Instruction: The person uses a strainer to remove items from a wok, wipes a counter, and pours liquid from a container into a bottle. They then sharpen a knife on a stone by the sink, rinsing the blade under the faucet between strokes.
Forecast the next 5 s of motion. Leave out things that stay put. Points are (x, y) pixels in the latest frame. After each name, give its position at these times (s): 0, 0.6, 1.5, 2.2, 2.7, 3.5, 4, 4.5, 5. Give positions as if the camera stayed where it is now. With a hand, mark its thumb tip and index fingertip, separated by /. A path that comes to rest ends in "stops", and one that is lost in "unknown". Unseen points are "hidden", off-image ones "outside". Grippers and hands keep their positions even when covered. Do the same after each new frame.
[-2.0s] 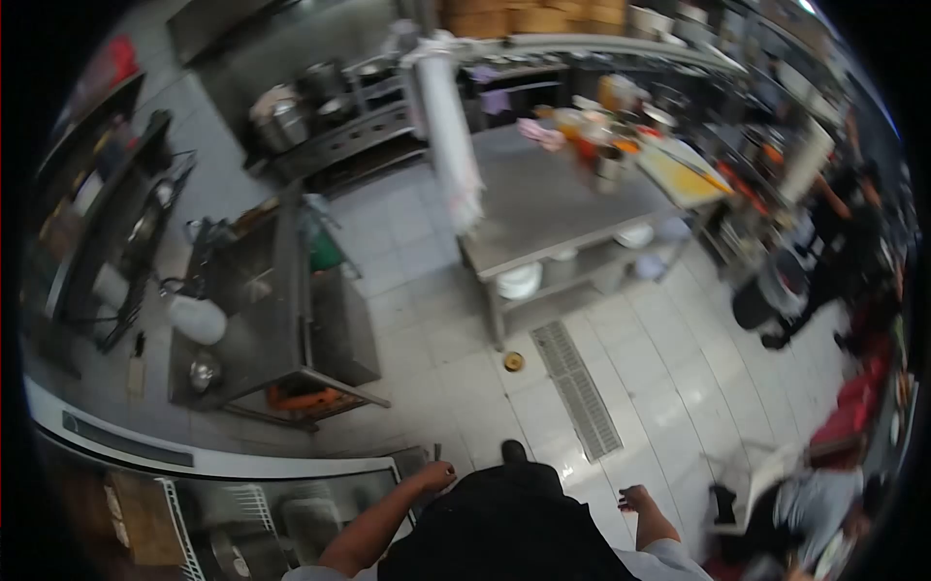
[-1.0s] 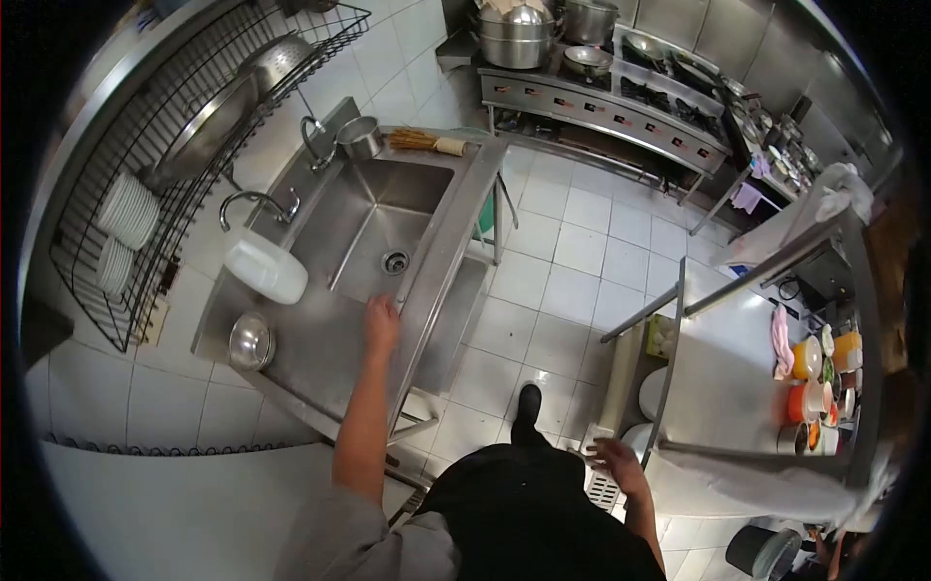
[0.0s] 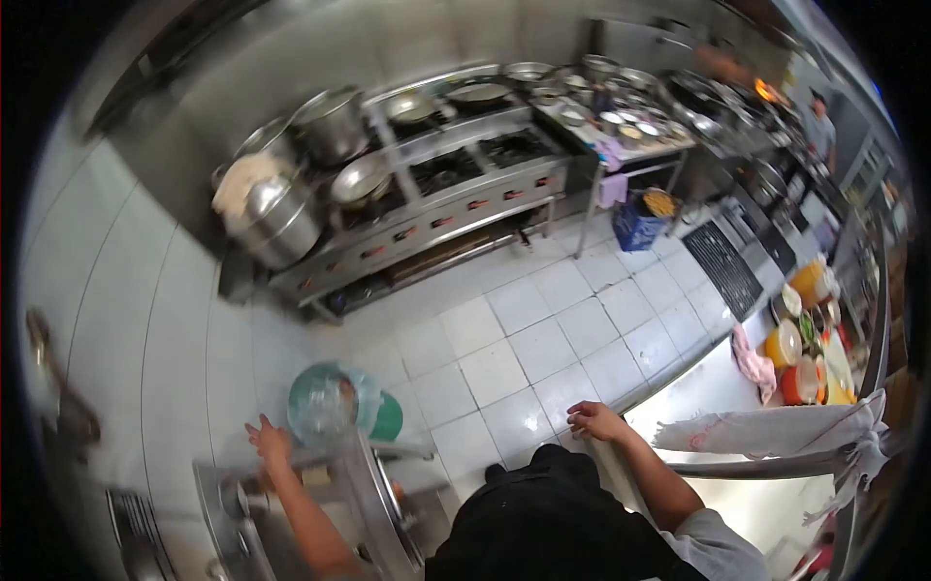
fine mesh skimmer with wire handle: hidden (533, 77) (533, 77) (533, 77) (535, 77) (560, 41) (496, 54) (496, 78) (483, 89)
left hand: (272, 422)/(265, 417) (457, 375)/(454, 379) (430, 23)/(426, 20) (551, 66)/(555, 82) (548, 62)/(550, 68) (539, 68)/(541, 72) (540, 96)/(544, 105) (479, 223)/(477, 231) (474, 226)/(473, 234)
right hand: (571, 419)/(568, 416) (586, 297)/(583, 298) (595, 96)/(590, 100) (555, 83)/(549, 84) (546, 80)/(539, 84) (570, 64)/(569, 67) (532, 64)/(532, 65) (529, 91)/(530, 94) (519, 100)/(516, 102)

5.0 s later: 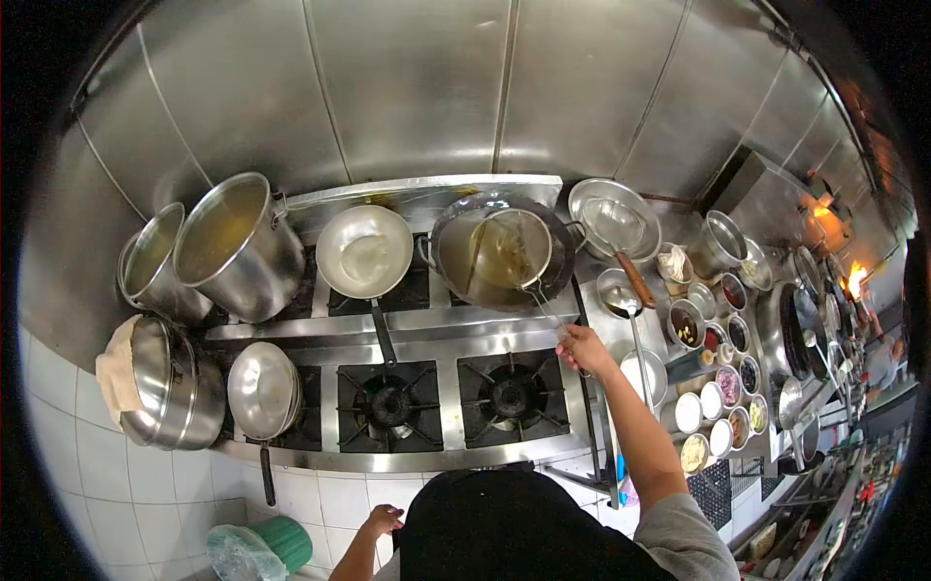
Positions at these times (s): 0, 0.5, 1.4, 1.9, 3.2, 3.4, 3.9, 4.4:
fine mesh skimmer with wire handle: (512, 251) (493, 261) (539, 213) (557, 236) (498, 250) (505, 239) (551, 209) (629, 222)
left hand: (403, 510)/(400, 515) (396, 512)/(396, 515) (387, 497)/(393, 499) (388, 495)/(392, 497) (394, 483)/(395, 486) (399, 482)/(399, 484) (418, 484)/(414, 485) (432, 515)/(426, 518)
right hand: (563, 341)/(556, 337) (544, 352)/(539, 351) (582, 322)/(577, 309) (592, 334)/(588, 324) (537, 343)/(533, 342) (544, 334)/(540, 340) (614, 304)/(612, 313) (647, 281)/(642, 286)

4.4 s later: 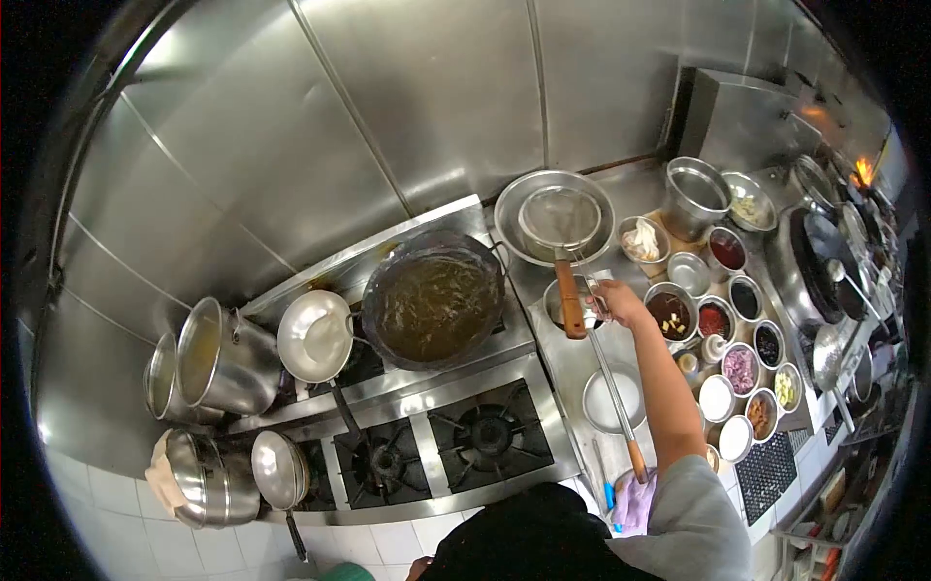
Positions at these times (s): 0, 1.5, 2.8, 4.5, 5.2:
left hand: (440, 553)/(439, 555) outside outside unknown
right hand: (592, 288)/(589, 294) outside outside unknown

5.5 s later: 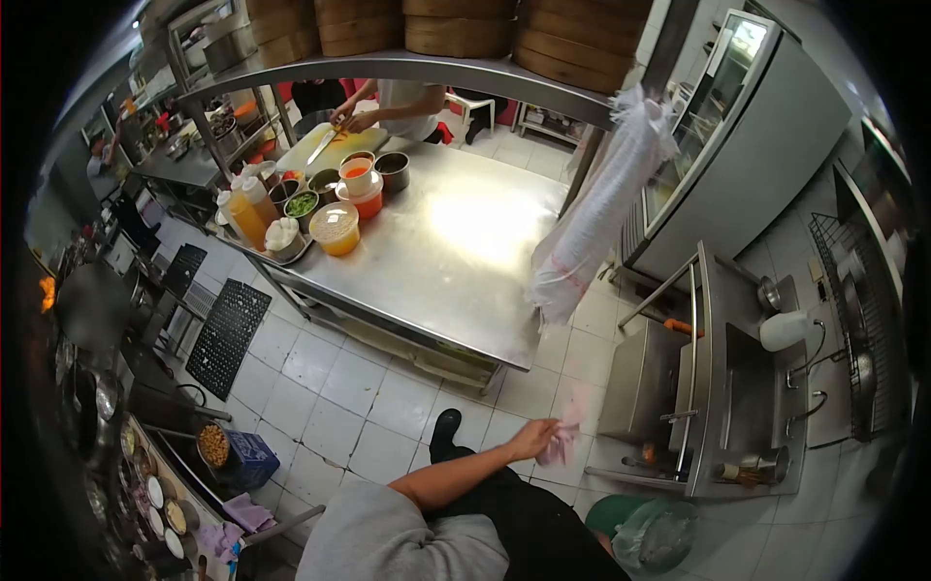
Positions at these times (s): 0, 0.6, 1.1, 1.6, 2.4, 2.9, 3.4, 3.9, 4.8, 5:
pink cloth: (563, 433) (547, 418) (483, 328) (323, 279) (540, 443) (516, 428) (482, 408) (454, 332) (446, 368) (444, 378)
left hand: (556, 424)/(559, 421) (479, 409)/(481, 400) (352, 511)/(352, 519) (338, 482)/(342, 485) (265, 253)/(267, 233) (279, 234)/(277, 222) (283, 240)/(284, 225) (284, 222)/(284, 212) (318, 268)/(321, 250) (322, 265)/(323, 252)
right hand: (584, 525)/(585, 520) (554, 409)/(556, 385) (468, 340)/(471, 311) (319, 292)/(310, 272) (539, 443)/(538, 436) (512, 543)/(522, 541) (491, 412)/(496, 392) (461, 339)/(470, 320) (453, 375)/(457, 356) (449, 384)/(453, 367)

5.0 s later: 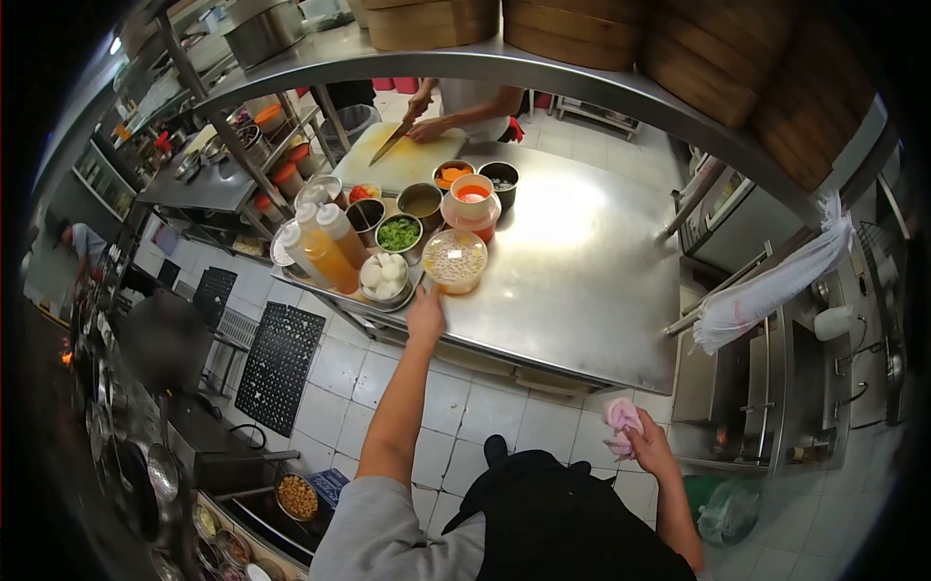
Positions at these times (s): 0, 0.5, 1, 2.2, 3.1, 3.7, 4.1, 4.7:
pink cloth: (623, 426) (617, 429) (635, 357) (592, 221) (592, 371) (571, 324) (519, 235) (538, 222)
left hand: (436, 305)/(434, 289) (386, 295)/(377, 287) (477, 365)/(472, 349) (497, 502)/(489, 510) (457, 512)/(455, 519) (438, 467)/(438, 472) (465, 483)/(463, 489) (393, 420)/(400, 423)
right hand: (629, 430)/(626, 412) (624, 432)/(622, 415) (638, 375)/(644, 351) (581, 234)/(579, 212) (596, 390)/(585, 384) (563, 349)/(557, 322) (515, 252)/(507, 238) (532, 237)/(527, 225)

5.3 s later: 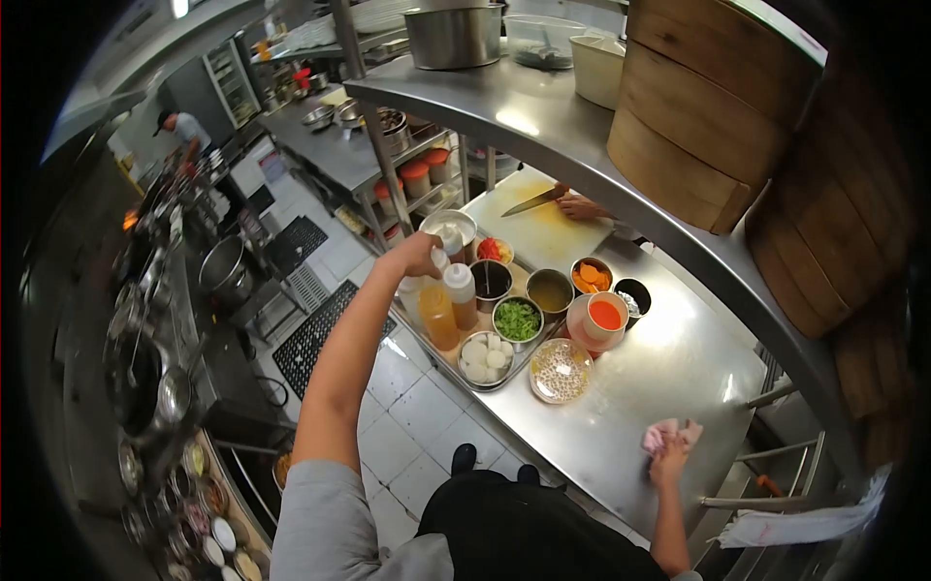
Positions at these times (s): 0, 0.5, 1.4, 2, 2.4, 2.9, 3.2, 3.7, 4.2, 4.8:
pink cloth: (671, 436) (663, 473) (686, 499) stops
translucent white squeeze bottle: (438, 263) (422, 238) (639, 481) (664, 477) (657, 457) (661, 453) stops
left hand: (438, 274)/(439, 245) (418, 233)/(418, 205) (637, 497)/(673, 467) (671, 492)/(680, 467) (654, 472)/(681, 454) (669, 454)/(684, 446) (669, 466)/(687, 456) (674, 466)/(687, 440) (675, 464)/(689, 444) (683, 470)/(688, 446)
right hand: (656, 453)/(662, 435) (646, 485)/(657, 470) (600, 505)/(650, 457) (635, 477)/(664, 467) (631, 452)/(660, 445) (635, 441)/(665, 442) (637, 440)/(667, 443) stops

